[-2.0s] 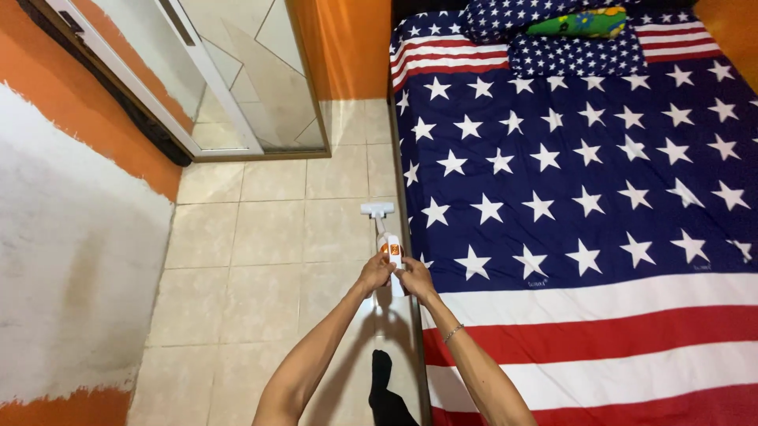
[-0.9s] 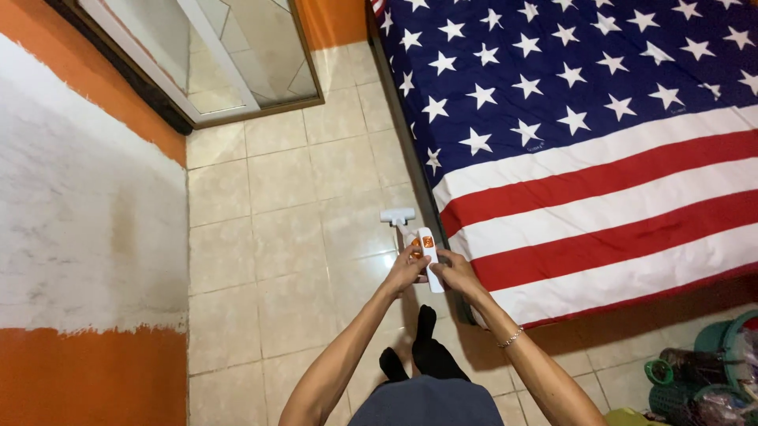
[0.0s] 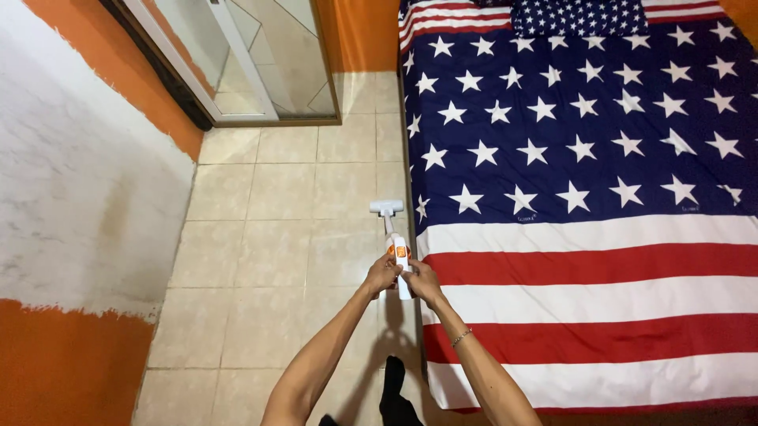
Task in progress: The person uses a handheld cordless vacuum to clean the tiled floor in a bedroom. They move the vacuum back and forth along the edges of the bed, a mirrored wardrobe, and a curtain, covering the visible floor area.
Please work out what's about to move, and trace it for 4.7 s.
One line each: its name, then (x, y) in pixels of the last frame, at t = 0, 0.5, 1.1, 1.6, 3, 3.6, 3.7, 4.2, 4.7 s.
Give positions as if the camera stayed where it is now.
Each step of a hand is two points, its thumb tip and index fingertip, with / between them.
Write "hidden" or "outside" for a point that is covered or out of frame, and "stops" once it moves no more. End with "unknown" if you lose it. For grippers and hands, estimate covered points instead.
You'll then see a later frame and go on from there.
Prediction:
white and orange cordless stick vacuum: (398, 247) (388, 286) (355, 349) (350, 310) (320, 299) (290, 304) (286, 300) (308, 265) (310, 231)
left hand: (403, 266)/(400, 261) (394, 305)/(391, 293) (362, 368)/(361, 351) (355, 329)/(354, 317) (330, 315)/(331, 306) (296, 318)/(300, 310) (290, 313)/(294, 304) (313, 288)/(314, 281) (319, 250)/(319, 248)
right hand: (399, 273)/(402, 261) (393, 310)/(396, 296) (356, 380)/(360, 364) (351, 338)/(354, 325) (316, 326)/(320, 316) (283, 329)/(289, 319) (280, 323)/(286, 314) (306, 293)/(311, 285) (305, 252)/(309, 247)

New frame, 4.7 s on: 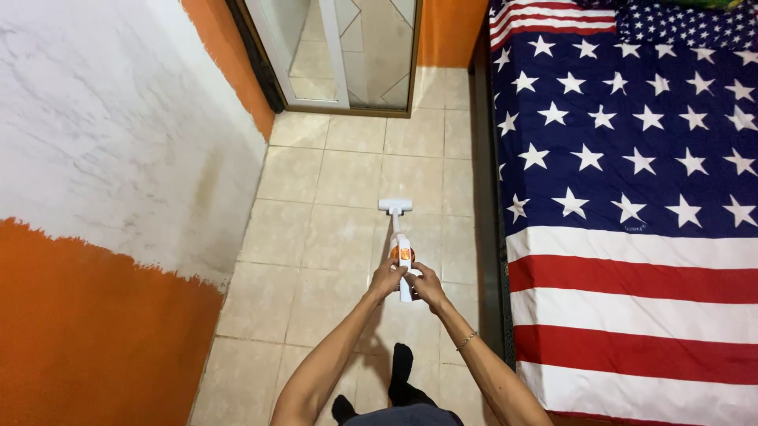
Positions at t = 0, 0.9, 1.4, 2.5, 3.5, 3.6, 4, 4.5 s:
white and orange cordless stick vacuum: (403, 250) (364, 312) (362, 280) (370, 261) (364, 302) (364, 296) (371, 248) (366, 203)
left hand: (409, 269)/(405, 266) (371, 329)/(372, 323) (366, 302)/(365, 298) (376, 274)/(375, 271) (370, 322)/(369, 317) (368, 317)/(367, 312) (375, 265)/(374, 263) (368, 219)/(367, 216)
right hand: (403, 272)/(403, 266) (363, 342)/(367, 331) (359, 310)/(363, 301) (370, 282)/(370, 275) (365, 331)/(365, 320) (365, 325)/(366, 315) (373, 275)/(375, 260) (369, 225)/(371, 214)

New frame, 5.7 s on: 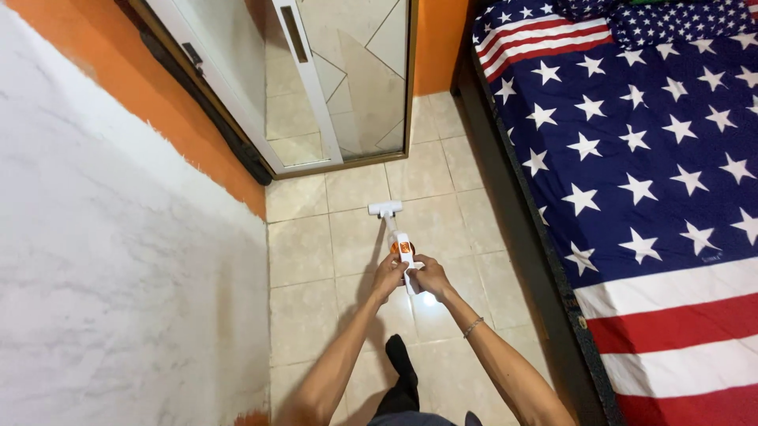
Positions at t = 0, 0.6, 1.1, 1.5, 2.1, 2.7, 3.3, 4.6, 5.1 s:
white and orange cordless stick vacuum: (402, 245) (433, 344) (451, 382) (422, 347) (405, 283) (413, 318) (439, 421) (432, 404) (445, 406)
left hand: (407, 262)/(405, 258) (439, 358)/(434, 347) (457, 399)/(449, 383) (429, 372)/(424, 361) (410, 304)/(408, 298) (421, 336)/(417, 328) outside/(440, 423) outside/(434, 417) outside/(449, 415)
right hand: (411, 270)/(408, 261) (445, 383)/(441, 367) (462, 425)/(458, 406) (435, 379)/(431, 364) (415, 312)/(411, 302) (424, 347)/(421, 337) outside outside/(438, 420) outside/(453, 423)

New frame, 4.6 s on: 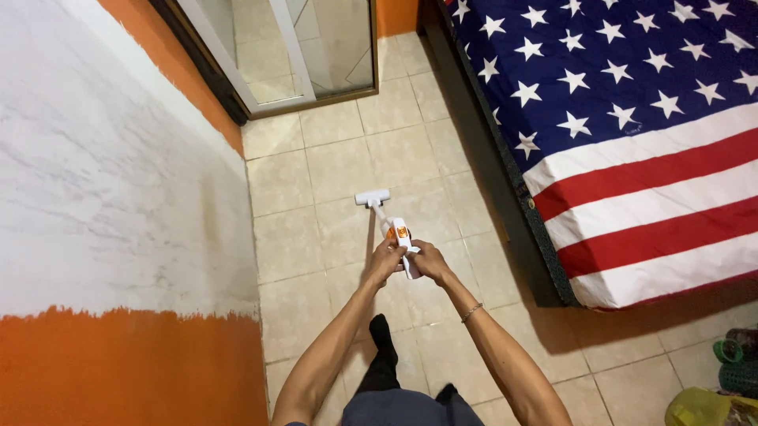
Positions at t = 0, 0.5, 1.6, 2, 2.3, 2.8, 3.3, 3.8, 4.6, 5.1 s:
white and orange cordless stick vacuum: (398, 231) (406, 221) (349, 187) (333, 155) (333, 125) (343, 83) (365, 76) (402, 77) (367, 44) (377, 33)
left hand: (405, 246)/(401, 243) (417, 237)/(411, 232) (359, 199)/(357, 199) (342, 167)/(340, 168) (345, 139)/(343, 141) (356, 94)/(354, 99) (378, 80)/(373, 87) (416, 78)/(411, 86) (378, 44)/(374, 52) (391, 37)/(385, 48)
right hand: (407, 252)/(405, 245) (417, 241)/(414, 235) (361, 204)/(360, 198) (342, 171)/(341, 167) (345, 138)/(344, 135) (356, 89)/(354, 91) (381, 79)/(376, 82) (423, 78)/(414, 81) (384, 43)/(377, 49) (399, 21)/(390, 29)

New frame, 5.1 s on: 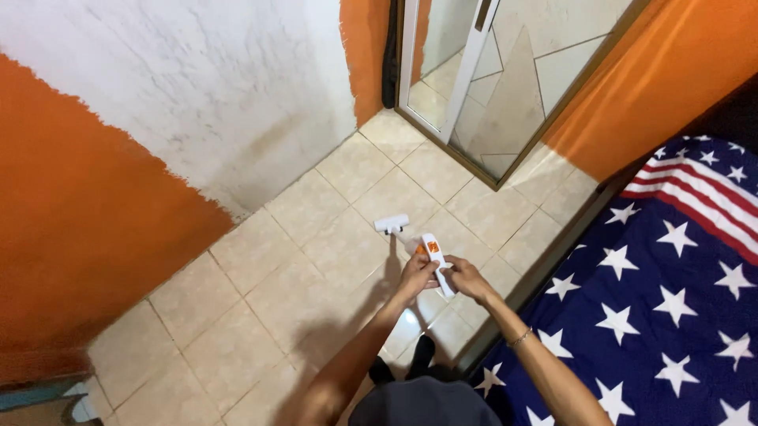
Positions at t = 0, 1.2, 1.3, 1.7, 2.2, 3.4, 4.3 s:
white and orange cordless stick vacuum: (428, 247) (419, 172) (421, 169) (402, 163) (372, 116) (461, 162) (423, 90)
left hand: (439, 261)/(433, 258) (429, 181)/(419, 182) (432, 180)/(422, 181) (417, 171)/(408, 172) (384, 124)/(375, 124) (473, 171)/(463, 170) (432, 102)/(423, 100)
right hand: (443, 269)/(435, 261) (436, 183)/(431, 183) (440, 178)/(433, 180) (416, 173)/(412, 174) (384, 121)/(382, 124) (475, 172)/(469, 173) (437, 91)/(434, 94)

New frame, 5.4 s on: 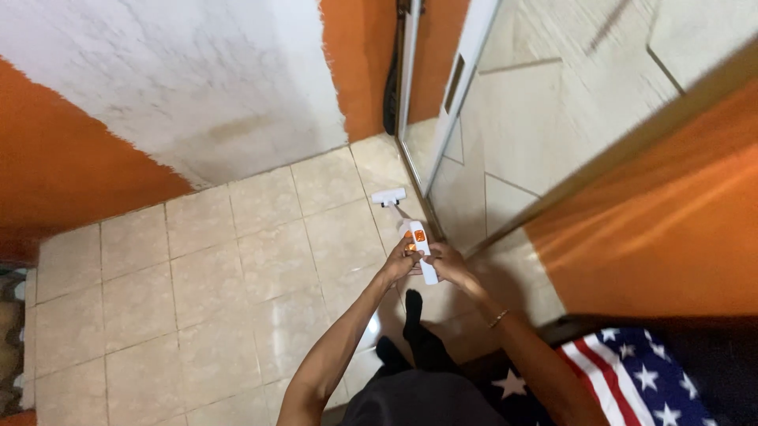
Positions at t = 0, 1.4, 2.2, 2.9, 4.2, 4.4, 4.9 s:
white and orange cordless stick vacuum: (416, 235) (416, 148) (404, 148) (384, 250) (298, 181) (295, 181) (313, 229)
left hand: (424, 251)/(419, 239) (424, 162)/(416, 156) (414, 159)/(407, 156) (395, 262)/(390, 258) (314, 187)/(308, 188) (311, 188)/(305, 189) (331, 231)/(321, 231)
right hand: (421, 257)/(427, 247) (422, 162)/(422, 160) (410, 161)/(415, 158) (395, 267)/(394, 258) (316, 188)/(314, 187) (312, 188)/(310, 187) (329, 237)/(324, 236)

